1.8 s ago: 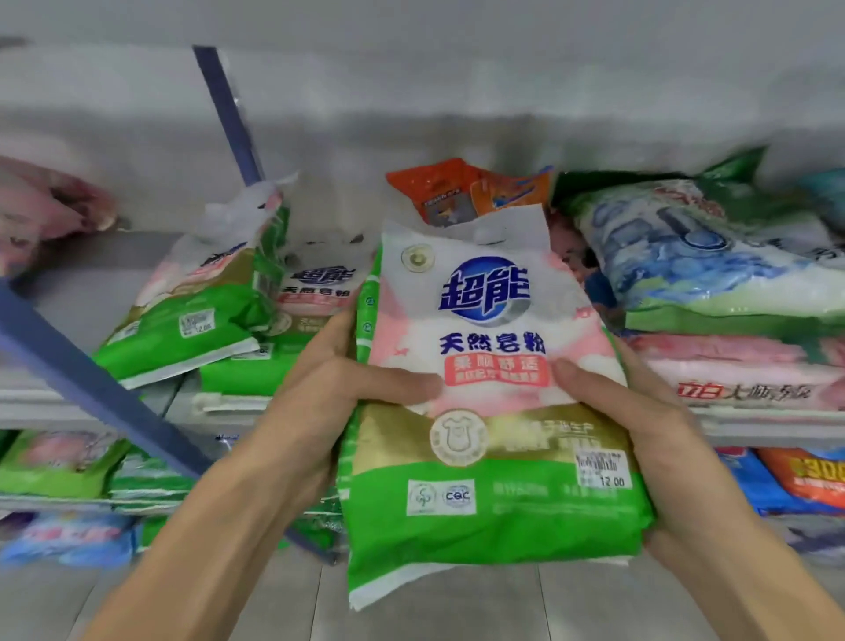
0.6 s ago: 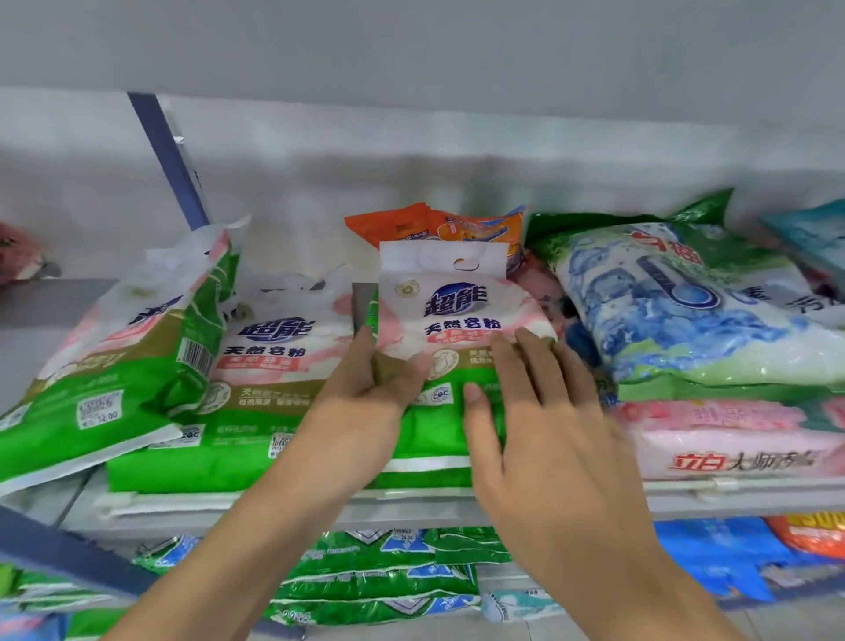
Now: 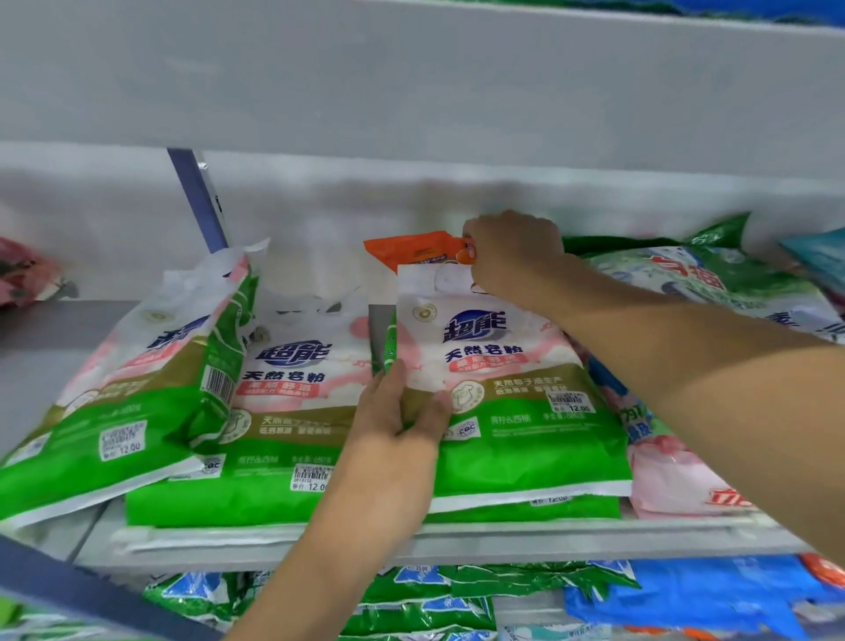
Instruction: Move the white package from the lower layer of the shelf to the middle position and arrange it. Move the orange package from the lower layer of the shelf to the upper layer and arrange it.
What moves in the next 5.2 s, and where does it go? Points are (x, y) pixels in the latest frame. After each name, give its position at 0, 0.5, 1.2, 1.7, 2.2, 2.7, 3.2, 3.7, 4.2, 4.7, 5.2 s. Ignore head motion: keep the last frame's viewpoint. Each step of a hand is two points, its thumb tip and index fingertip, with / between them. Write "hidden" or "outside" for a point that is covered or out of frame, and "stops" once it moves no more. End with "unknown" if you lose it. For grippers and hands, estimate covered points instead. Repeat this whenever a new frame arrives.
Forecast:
small orange Tide detergent bag: (436, 254) (457, 250) (465, 340) (537, 426) outside hidden hidden hidden hidden hidden outside
left hand: (445, 378)/(407, 333) (447, 386)/(413, 344) (439, 423)/(330, 337) unknown
right hand: (490, 253)/(479, 248) (494, 228)/(494, 238) (525, 313)/(539, 298) unknown

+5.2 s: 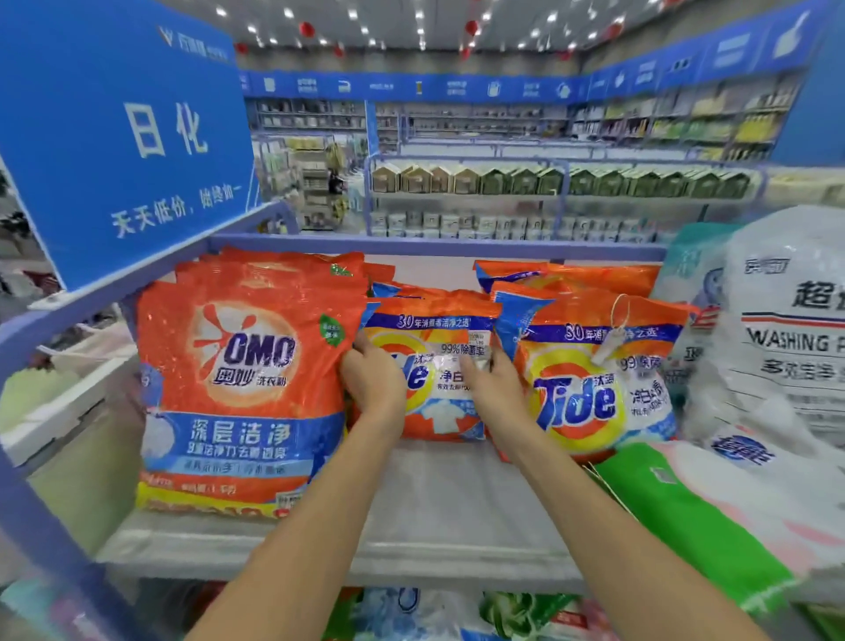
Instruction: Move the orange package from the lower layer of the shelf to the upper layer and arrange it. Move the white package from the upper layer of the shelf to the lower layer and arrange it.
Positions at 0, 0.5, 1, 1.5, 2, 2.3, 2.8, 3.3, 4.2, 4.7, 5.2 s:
white and green soap powder bag: (726, 502) (726, 502) (726, 502) (726, 502) (726, 502) (726, 502) (754, 507) (785, 516) outside outside hidden
left hand: (354, 329)/(371, 339) (360, 311)/(374, 315) (380, 311)/(374, 307) (401, 423)/(367, 355) (440, 447)/(414, 405) (544, 498)/(521, 432) (720, 476)/(620, 442) (801, 490)/(729, 497) outside outside unknown
right hand: (461, 359)/(461, 342) (470, 322)/(469, 328) (470, 335)/(473, 336) (444, 404)/(486, 342) (508, 449)/(508, 412) (667, 498)/(659, 470) (831, 535)/outside outside outside outside unknown

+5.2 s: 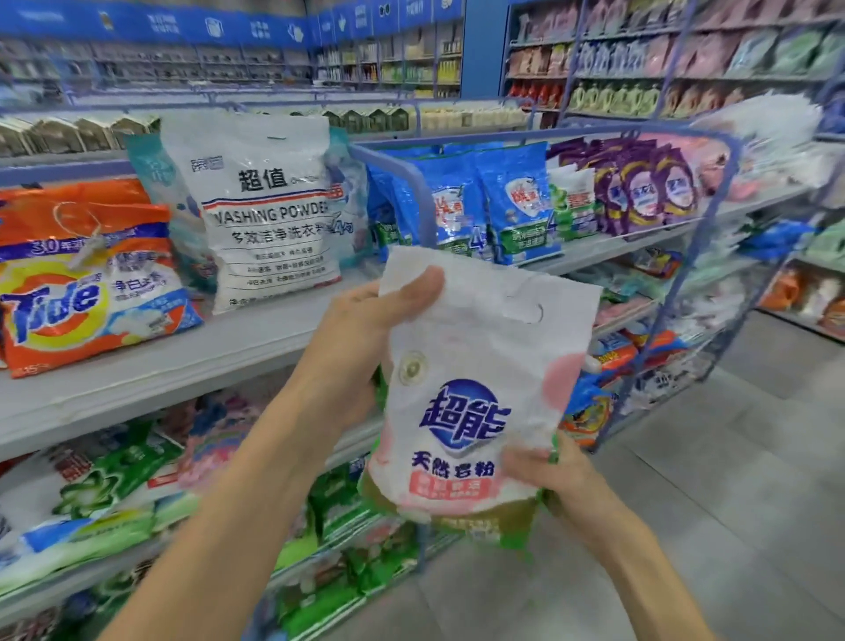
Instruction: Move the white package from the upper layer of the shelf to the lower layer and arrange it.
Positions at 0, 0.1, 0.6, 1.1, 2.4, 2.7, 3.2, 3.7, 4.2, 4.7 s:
white and green soap powder bag: (473, 403) (522, 383) (558, 384) (563, 355) (513, 331) (500, 323) stops
white and green soap powder bag: (404, 371) (404, 371) (404, 371) (404, 371) (404, 371) (404, 371) (404, 371) (404, 371) (400, 362) (433, 352)
left hand: (444, 286)/(458, 300) (513, 272)/(527, 295) (535, 277)/(533, 278) (583, 360)/(522, 354) (524, 326)/(499, 327) (511, 312)/(484, 312) (493, 321)/(494, 319) (457, 361)/(446, 340) (443, 368)/(414, 358) (466, 365)/(438, 347)
right hand: (493, 474)/(475, 431) (522, 480)/(506, 433) (605, 427)/(570, 406) (599, 367)/(576, 368) (535, 320)/(528, 318) (511, 303)/(505, 302) (519, 308)/(515, 311) (504, 328)/(497, 321) (413, 349)/(419, 354) (442, 335)/(441, 333)

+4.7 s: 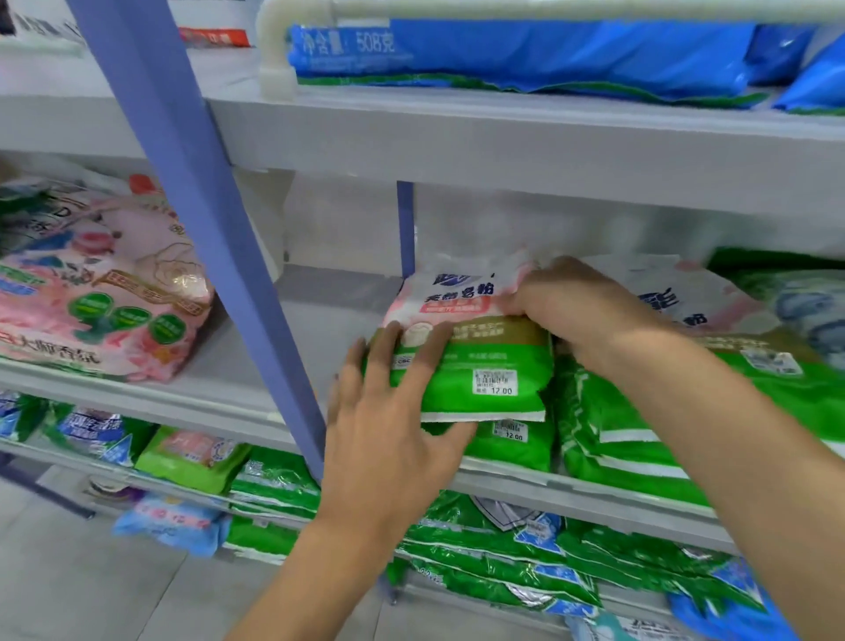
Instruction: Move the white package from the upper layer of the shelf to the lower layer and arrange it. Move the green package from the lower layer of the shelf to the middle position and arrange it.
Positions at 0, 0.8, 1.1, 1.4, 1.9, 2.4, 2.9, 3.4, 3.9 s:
white and green soap powder bag: (469, 337) (463, 350) stops
left hand: (482, 413)/(441, 324) (427, 372)/(403, 344) (413, 420)/(390, 368) (374, 511)/(348, 433) outside unknown
right hand: (480, 304)/(496, 301) (490, 381)/(501, 345) (501, 429)/(516, 362) (513, 511)/(534, 430) outside unknown

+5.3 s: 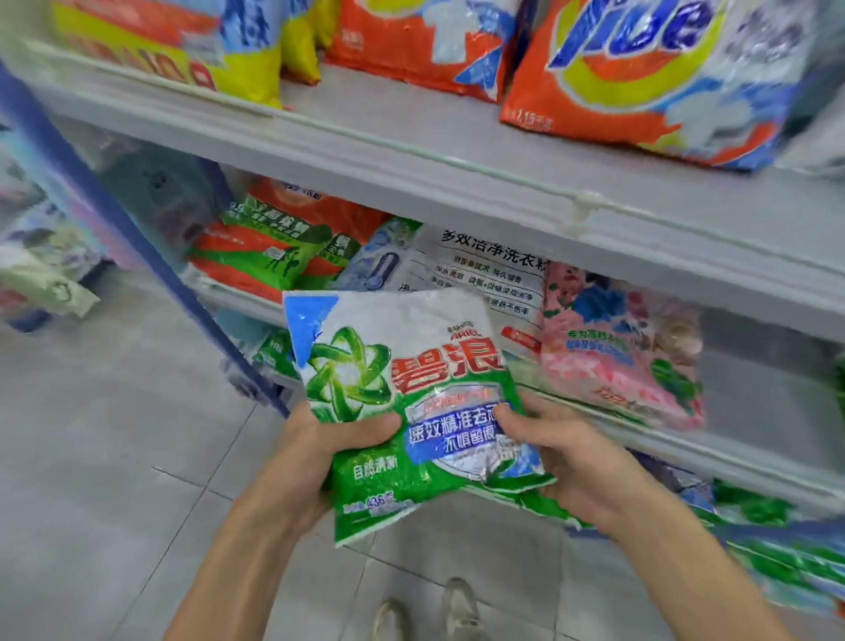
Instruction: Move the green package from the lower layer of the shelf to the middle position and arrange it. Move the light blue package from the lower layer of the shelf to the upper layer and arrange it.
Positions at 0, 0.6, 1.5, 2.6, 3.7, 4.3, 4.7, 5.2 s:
green and white Ariel detergent bag: (416, 403) outside hidden hidden outside outside outside outside
left hand: (406, 442)/(407, 386) (738, 440)/(767, 465) unknown
right hand: (485, 437)/(469, 412) outside unknown

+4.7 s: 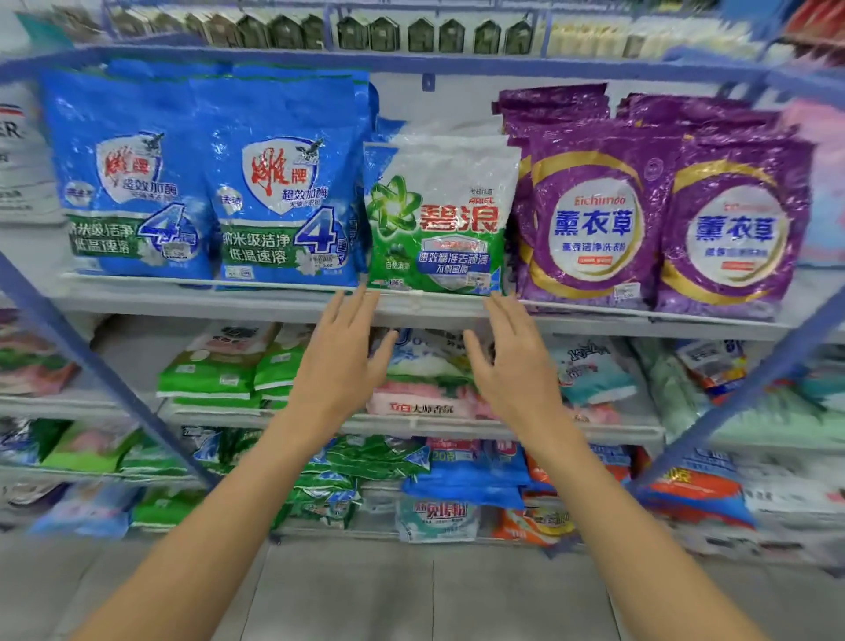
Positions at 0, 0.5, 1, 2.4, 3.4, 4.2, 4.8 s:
light blue detergent pouch with cat logo: (590, 367) (590, 367) (590, 367) (588, 367) (223, 517) outside outside
left hand: (393, 333)/(371, 287) (372, 511)/(359, 462) (516, 486)/(494, 447) (606, 409)/(593, 394) (163, 612)/(191, 568) outside outside
right hand: (470, 334)/(488, 298) (493, 514)/(520, 477) (630, 478)/(649, 457) (621, 402)/(600, 385) (259, 599)/(254, 517) outside outside

